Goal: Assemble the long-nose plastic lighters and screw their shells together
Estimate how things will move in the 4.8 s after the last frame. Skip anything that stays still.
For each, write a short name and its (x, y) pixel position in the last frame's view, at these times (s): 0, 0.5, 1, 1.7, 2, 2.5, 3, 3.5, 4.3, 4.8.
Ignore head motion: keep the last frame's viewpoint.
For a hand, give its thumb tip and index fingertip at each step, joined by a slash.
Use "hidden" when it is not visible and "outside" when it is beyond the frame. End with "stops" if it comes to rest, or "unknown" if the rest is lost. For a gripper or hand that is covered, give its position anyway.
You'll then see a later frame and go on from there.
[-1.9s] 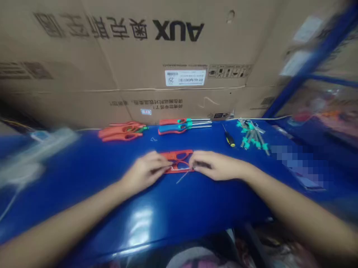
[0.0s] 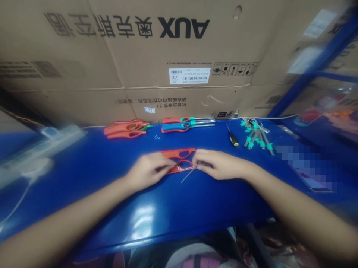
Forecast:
left hand: (172, 166)/(177, 166) (168, 171)/(179, 168) (170, 172)/(184, 165) (171, 171)/(181, 166) (170, 171)/(180, 165) (170, 171)/(179, 167) (170, 171)/(180, 166) (170, 171)/(180, 166) (175, 178)/(185, 169) (174, 179)/(184, 178)
right hand: (200, 168)/(197, 169) (200, 167)/(197, 169) (201, 166)/(198, 168) (201, 164)/(198, 166) (200, 164)/(198, 167) (198, 166)/(196, 167) (200, 165)/(198, 168) (198, 165)/(197, 168) (198, 173)/(196, 172) (193, 173)/(193, 174)

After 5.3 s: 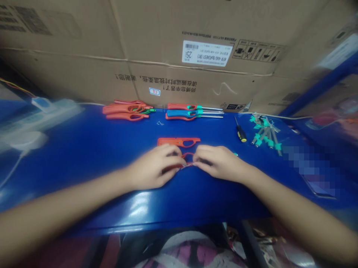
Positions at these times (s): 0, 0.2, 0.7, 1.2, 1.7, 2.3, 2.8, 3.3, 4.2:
left hand: (177, 169)/(187, 168) (177, 168)/(187, 168) (177, 168)/(187, 168) (179, 166)/(184, 156) (180, 166)/(187, 154) (181, 167)/(189, 165) stops
right hand: (195, 163)/(197, 164) (194, 163)/(196, 165) (193, 163)/(194, 165) (192, 159)/(191, 161) (194, 159)/(194, 163) (195, 162)/(197, 166) (199, 163)/(197, 165) (198, 161)/(198, 164) (258, 130)/(254, 128)

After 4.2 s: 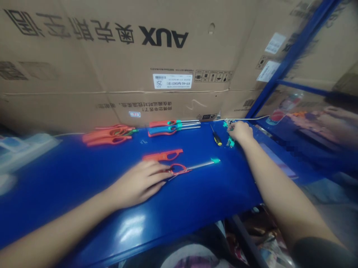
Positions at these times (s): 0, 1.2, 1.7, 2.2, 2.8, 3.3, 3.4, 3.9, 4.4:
orange lighter body with long metal nozzle: (176, 171) (176, 170) (175, 171) (173, 171) (171, 175) stops
teal plastic trigger: hidden (181, 158) (185, 156) (181, 161) (175, 172) stops
right hand: (230, 133)/(227, 132) (187, 154)/(192, 155) (191, 159)/(193, 159) (188, 162)/(187, 163) (183, 171)/(183, 173) (180, 174)/(183, 177) (181, 173)/(183, 178) (179, 175)/(183, 179) (182, 174)/(183, 177)

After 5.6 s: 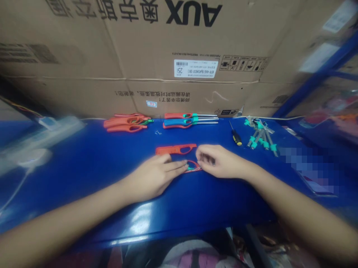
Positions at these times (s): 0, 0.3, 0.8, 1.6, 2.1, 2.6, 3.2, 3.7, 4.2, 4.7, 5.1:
clear lighter gas tank: hidden hidden hidden hidden hidden hidden hidden (245, 123) (185, 149) (182, 164) (184, 172)
left hand: (175, 176)/(190, 167) (175, 175)/(190, 168) (175, 175)/(190, 168) (173, 176)/(192, 170) (172, 175)/(191, 169) (172, 177)/(191, 171) (174, 177)/(191, 169) (173, 170)/(181, 162) (183, 160)/(183, 139) (181, 168)/(185, 167) (181, 175)/(181, 185)
right hand: (202, 164)/(201, 164) (201, 168)/(200, 168) (201, 166)/(197, 168) (220, 133)/(219, 134) (248, 129)/(248, 121) (243, 129)/(245, 126) (239, 130)/(240, 128) (243, 127)/(241, 125) (181, 158)/(181, 153) (183, 164)/(180, 161) (185, 178)/(177, 173)

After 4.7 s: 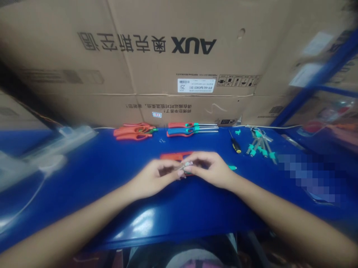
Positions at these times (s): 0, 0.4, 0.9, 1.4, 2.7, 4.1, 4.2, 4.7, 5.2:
clear lighter gas tank: (185, 169) (186, 176) (181, 169) (177, 170) stops
left hand: (184, 172)/(188, 173) (184, 179)/(184, 189) (180, 173)/(179, 175) (177, 173)/(175, 175) (180, 173)/(179, 169) (180, 174)/(180, 171) stops
right hand: (185, 169)/(183, 166) (187, 181)/(180, 177) (186, 175)/(179, 164) (187, 175)/(186, 175) (189, 167)/(191, 170) stops

